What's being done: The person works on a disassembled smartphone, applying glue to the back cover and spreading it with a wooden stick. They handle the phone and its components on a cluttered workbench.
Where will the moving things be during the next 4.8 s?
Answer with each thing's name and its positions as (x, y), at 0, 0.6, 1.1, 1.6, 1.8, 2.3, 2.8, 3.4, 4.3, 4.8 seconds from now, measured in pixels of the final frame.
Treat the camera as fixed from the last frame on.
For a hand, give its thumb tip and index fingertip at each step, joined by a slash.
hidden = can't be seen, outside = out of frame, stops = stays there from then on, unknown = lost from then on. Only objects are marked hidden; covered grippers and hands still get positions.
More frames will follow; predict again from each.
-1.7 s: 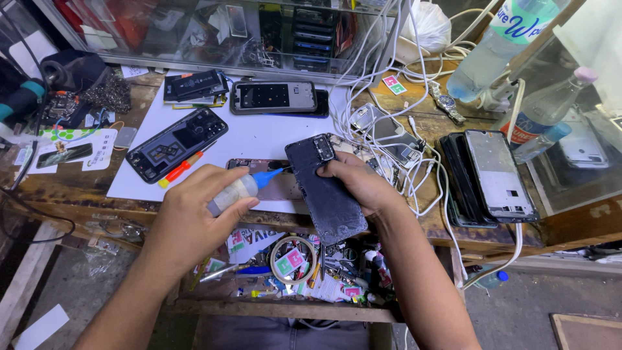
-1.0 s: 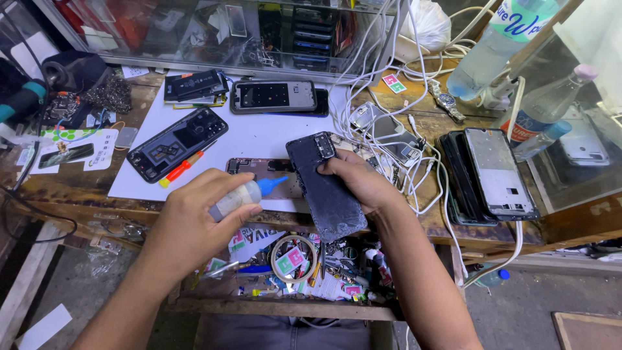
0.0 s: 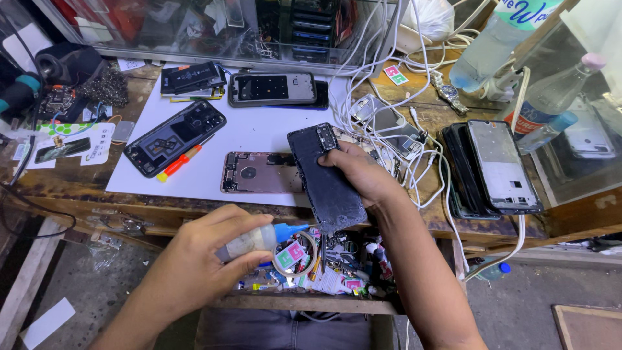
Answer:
glue bottle with blue nozzle: (255, 241) (247, 222) (246, 216) (237, 179) (236, 172) (242, 191) (251, 217) (260, 247) (118, 142) (61, 127)
left hand: (268, 260)/(267, 219) (262, 240)/(259, 202) (262, 232)/(257, 194) (254, 191)/(245, 159) (253, 181)/(244, 151) (259, 205)/(250, 171) (267, 232)/(260, 194) (273, 265)/(269, 224) (127, 145)/(107, 129) (72, 128)/(47, 122)
right hand: (323, 159)/(315, 155) (323, 160)/(315, 156) (322, 160)/(314, 156) (322, 160)/(314, 157) (322, 159)/(314, 155) (324, 157)/(317, 153) (325, 157)/(318, 152) (324, 157)/(319, 153) (327, 154)/(319, 147) (330, 149)/(322, 144)

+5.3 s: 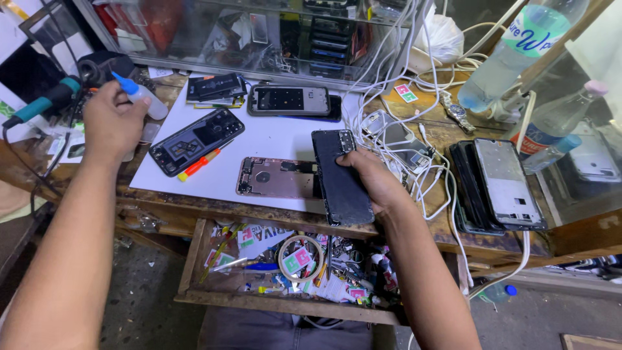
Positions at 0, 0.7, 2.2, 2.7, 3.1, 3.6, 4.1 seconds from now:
black smartphone with worn edges: (342, 178) (344, 174) (350, 162) (353, 160) (339, 166) (336, 174) (336, 180)
rose gold phone housing: (282, 178) (282, 178) (288, 176) (283, 172) (271, 152) (262, 147) (262, 147)
left hand: (148, 100)/(137, 87) (180, 116)/(151, 94) (288, 209)/(292, 145) (285, 196)/(288, 145) (280, 169)/(269, 130) (311, 170)/(312, 175) (313, 177)/(312, 183)
right hand: (342, 159)/(337, 156) (345, 156)/(338, 154) (357, 144)/(353, 143) (360, 142)/(355, 143) (344, 150)/(339, 143) (333, 158)/(328, 157) (331, 166)/(328, 163)

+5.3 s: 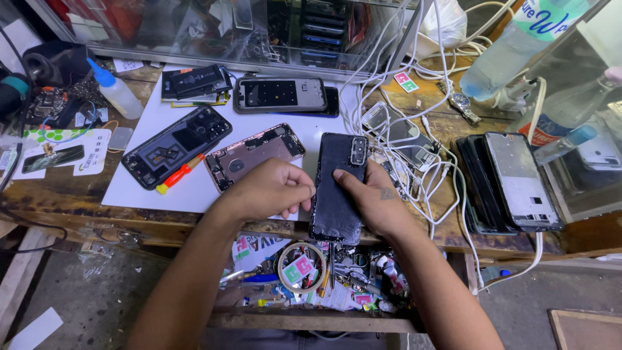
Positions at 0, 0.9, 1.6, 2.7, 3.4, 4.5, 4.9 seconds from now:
blue-handled tool: (261, 278) (261, 278) (261, 278) (261, 278) (261, 278) (273, 251) (273, 253)
left hand: (309, 191)/(311, 200) (307, 184)/(302, 191) (301, 273)/(298, 272) (230, 287)/(221, 262) (266, 295)/(260, 250) (265, 279)/(266, 268) (271, 274)/(275, 271)
right hand: (336, 173)/(334, 167) (341, 171)/(339, 159) (343, 167)/(338, 160) stops

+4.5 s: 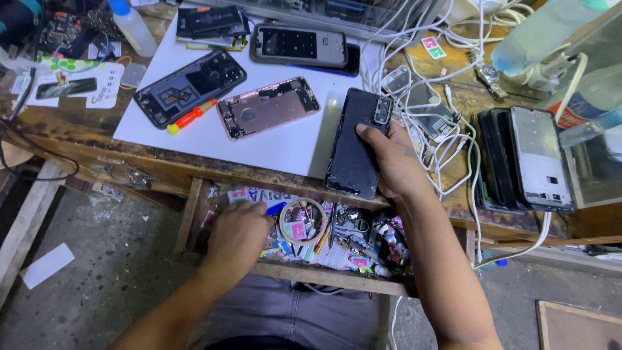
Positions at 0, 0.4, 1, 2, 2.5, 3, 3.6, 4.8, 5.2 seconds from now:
black smartphone with worn edges: (359, 143) (358, 147) (355, 151) (348, 151) (344, 156) (336, 157) (333, 163) (332, 153) (331, 153)
thin flat stick tool: hidden hidden hidden (325, 95) (314, 100) (341, 91) (331, 94) (288, 127) (286, 122)
left hand: (265, 235)/(266, 226) (271, 232)/(276, 230) (263, 222)/(269, 210) (312, 120)/(327, 94) (321, 129)/(333, 86) (341, 108)/(351, 88) (334, 111)/(342, 89) (302, 137)/(298, 134) (302, 130)/(295, 130)
right hand: (361, 128)/(357, 120) (360, 131)/(354, 121) (348, 141)/(375, 98) (340, 153)/(353, 121) (330, 158)/(363, 123) (321, 161)/(364, 139) (324, 165)/(352, 131) (331, 163)/(322, 146) (331, 163)/(323, 150)

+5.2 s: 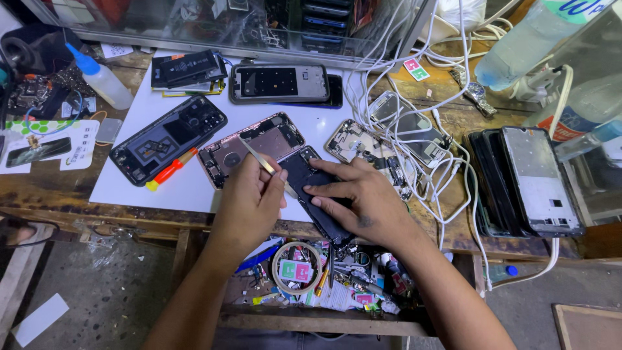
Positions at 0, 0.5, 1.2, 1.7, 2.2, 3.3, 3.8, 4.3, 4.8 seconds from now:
thin flat stick tool: (268, 167) (267, 169) (265, 167) (265, 169) (270, 168) (270, 171) (269, 169) (271, 173) (277, 177)

